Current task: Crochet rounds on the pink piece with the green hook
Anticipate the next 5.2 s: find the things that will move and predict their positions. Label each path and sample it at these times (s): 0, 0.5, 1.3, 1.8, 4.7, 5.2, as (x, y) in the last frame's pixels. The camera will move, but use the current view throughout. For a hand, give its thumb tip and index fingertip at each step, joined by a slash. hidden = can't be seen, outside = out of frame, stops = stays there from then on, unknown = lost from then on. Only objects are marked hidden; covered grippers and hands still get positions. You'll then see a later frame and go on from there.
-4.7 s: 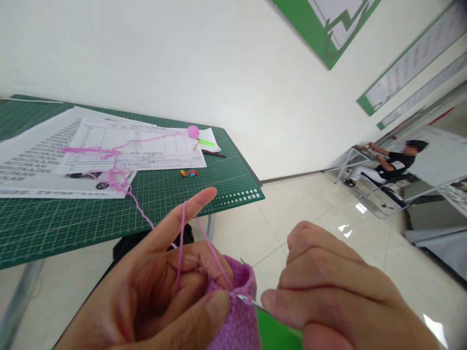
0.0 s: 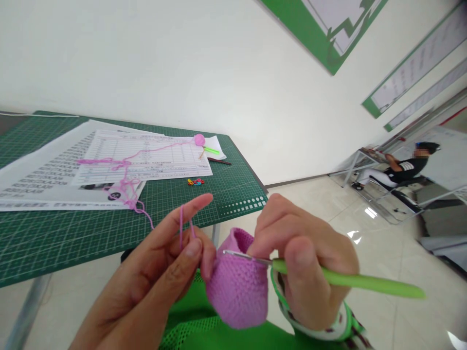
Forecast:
pink crocheted piece: (238, 284) (200, 219) (156, 157) (143, 164) (131, 158) (145, 182)
green-handled crochet hook: (325, 276) (257, 190) (185, 142) (177, 158) (159, 160) (179, 160)
pink yarn strand: (182, 222) (167, 157) (129, 121) hidden hidden (121, 148)
left hand: (197, 235)/(193, 197) (212, 190)/(195, 137) (151, 133)/(155, 126) unknown
right hand: (282, 238)/(250, 265) (218, 161)/(212, 196) (152, 123)/(153, 125) (148, 143)/(157, 156) (146, 149)/(146, 158) (158, 150)/(159, 168)

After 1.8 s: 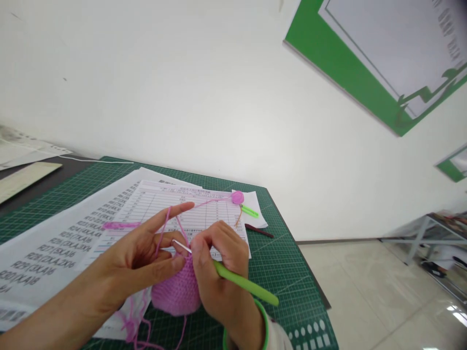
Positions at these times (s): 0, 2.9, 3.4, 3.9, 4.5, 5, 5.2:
pink crocheted piece: (177, 286) (163, 288) (170, 300) (174, 297) (170, 308) (174, 300) (174, 295)
green-handled crochet hook: (228, 274) (205, 303) (235, 299) (242, 284) (219, 294) (221, 300) (217, 301)
pink yarn strand: hidden hidden (158, 227) (161, 228) (168, 233) (162, 228) (160, 227)
right hand: (193, 240)/(199, 262) (189, 278)/(184, 276) (205, 261)/(198, 291) (216, 257)/(211, 294) (193, 260)/(194, 281) (201, 258)/(208, 292) (196, 259)/(204, 295)

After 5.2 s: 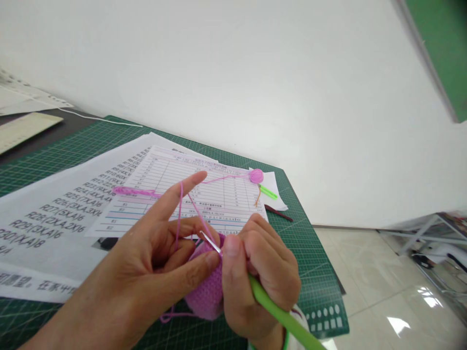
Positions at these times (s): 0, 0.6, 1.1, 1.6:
pink crocheted piece: (206, 284) (198, 298) (211, 308) (209, 306)
green-handled crochet hook: (266, 299) (264, 300) (307, 287) (299, 280)
pink yarn strand: (181, 196) (189, 207) (197, 214) (196, 212)
left hand: (224, 241)/(201, 179) (199, 245)/(210, 195) (205, 272)/(209, 203) (216, 274)/(214, 202)
right hand: (230, 241)/(244, 287) (225, 261)/(227, 274) (275, 244)/(275, 291) (279, 247)/(278, 288)

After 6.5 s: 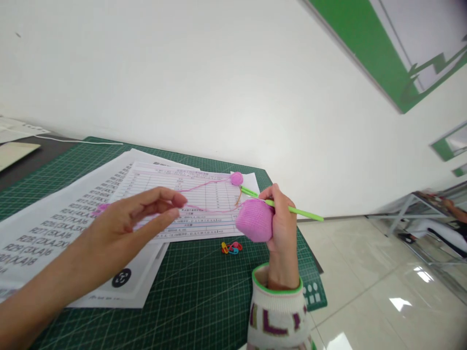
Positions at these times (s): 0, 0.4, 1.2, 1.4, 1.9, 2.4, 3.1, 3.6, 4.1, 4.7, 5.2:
pink crocheted piece: (255, 220) (217, 239) (209, 245) (205, 246) (210, 234) (204, 242) (201, 243) (202, 239) (197, 240) (198, 246) (192, 252)
green-handled crochet hook: (285, 207) (251, 217) (247, 228) (245, 233) (249, 234) (244, 230) (242, 236) (242, 245) (239, 239) (239, 244) (236, 250)
pink yarn strand: (187, 205) (198, 215) (190, 218) (188, 215) (178, 210) (188, 220) (171, 206) (190, 215) (189, 207) (190, 211) (187, 209)
left hand: (178, 215)/(182, 213) (189, 203)/(197, 216) (196, 237)/(202, 216) (191, 220)/(189, 230) (182, 208)/(184, 202) (185, 206)/(192, 223) (181, 206)/(196, 189) (190, 211)/(196, 222) (185, 211)/(197, 199) (205, 229)/(205, 198) (198, 225)/(204, 199)
right hand: (274, 183)/(260, 204) (237, 193)/(222, 220) (234, 201)/(216, 229) (229, 204)/(212, 235) (229, 201)/(217, 223) (225, 201)/(213, 228) (222, 206)/(209, 230) (217, 209)/(209, 227) (216, 206)/(205, 227) (214, 214)/(202, 234) (206, 219)/(207, 239)

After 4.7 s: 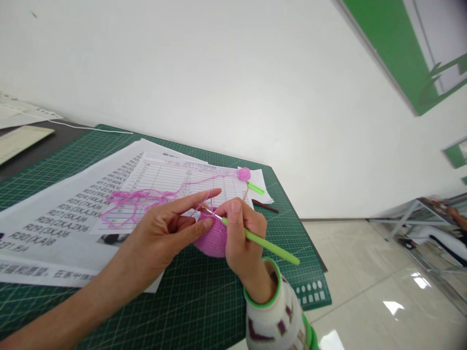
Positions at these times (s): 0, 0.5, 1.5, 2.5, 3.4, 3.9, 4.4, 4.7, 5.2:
pink crocheted piece: (212, 236) (206, 242) (207, 243) (206, 250) (200, 243) (207, 255) (205, 251) (208, 255) (208, 252)
green-handled crochet hook: (252, 236) (251, 243) (252, 243) (268, 251) (245, 261) (263, 256) (270, 249) (265, 252) (252, 257)
pink yarn strand: (204, 201) (201, 200) (198, 200) (200, 206) (188, 200) (193, 205) (193, 203) (197, 206) (201, 203)
left hand: (219, 220)/(218, 190) (212, 216)/(217, 191) (209, 223)/(212, 198) (213, 229)/(213, 202) (204, 214)/(204, 193) (209, 221)/(210, 198) (212, 221)/(211, 195) (214, 225)/(216, 200) (222, 228)/(219, 195)
right hand: (229, 206)/(215, 225) (221, 210)/(220, 230) (226, 214)/(217, 228) (224, 225)/(226, 252) (222, 234)/(209, 236) (228, 223)/(239, 254) (231, 224)/(235, 252) (235, 222)/(229, 246) (222, 216)/(233, 248)

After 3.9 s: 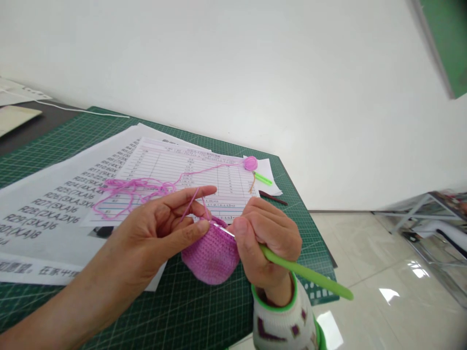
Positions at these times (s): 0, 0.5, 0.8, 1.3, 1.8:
pink crocheted piece: (211, 255) (208, 249) (211, 255) (212, 253) (205, 239)
green-handled crochet hook: (279, 261) (288, 252) (283, 256) (266, 261) (247, 268)
left hand: (213, 216)/(214, 188) (215, 216)/(215, 186) (219, 220)/(221, 191) (228, 224)/(224, 186) (221, 220)/(213, 179)
right hand: (235, 219)/(248, 255) (240, 221)/(244, 253) (245, 219)/(236, 246) (228, 210)/(241, 248) (221, 220)/(223, 243)

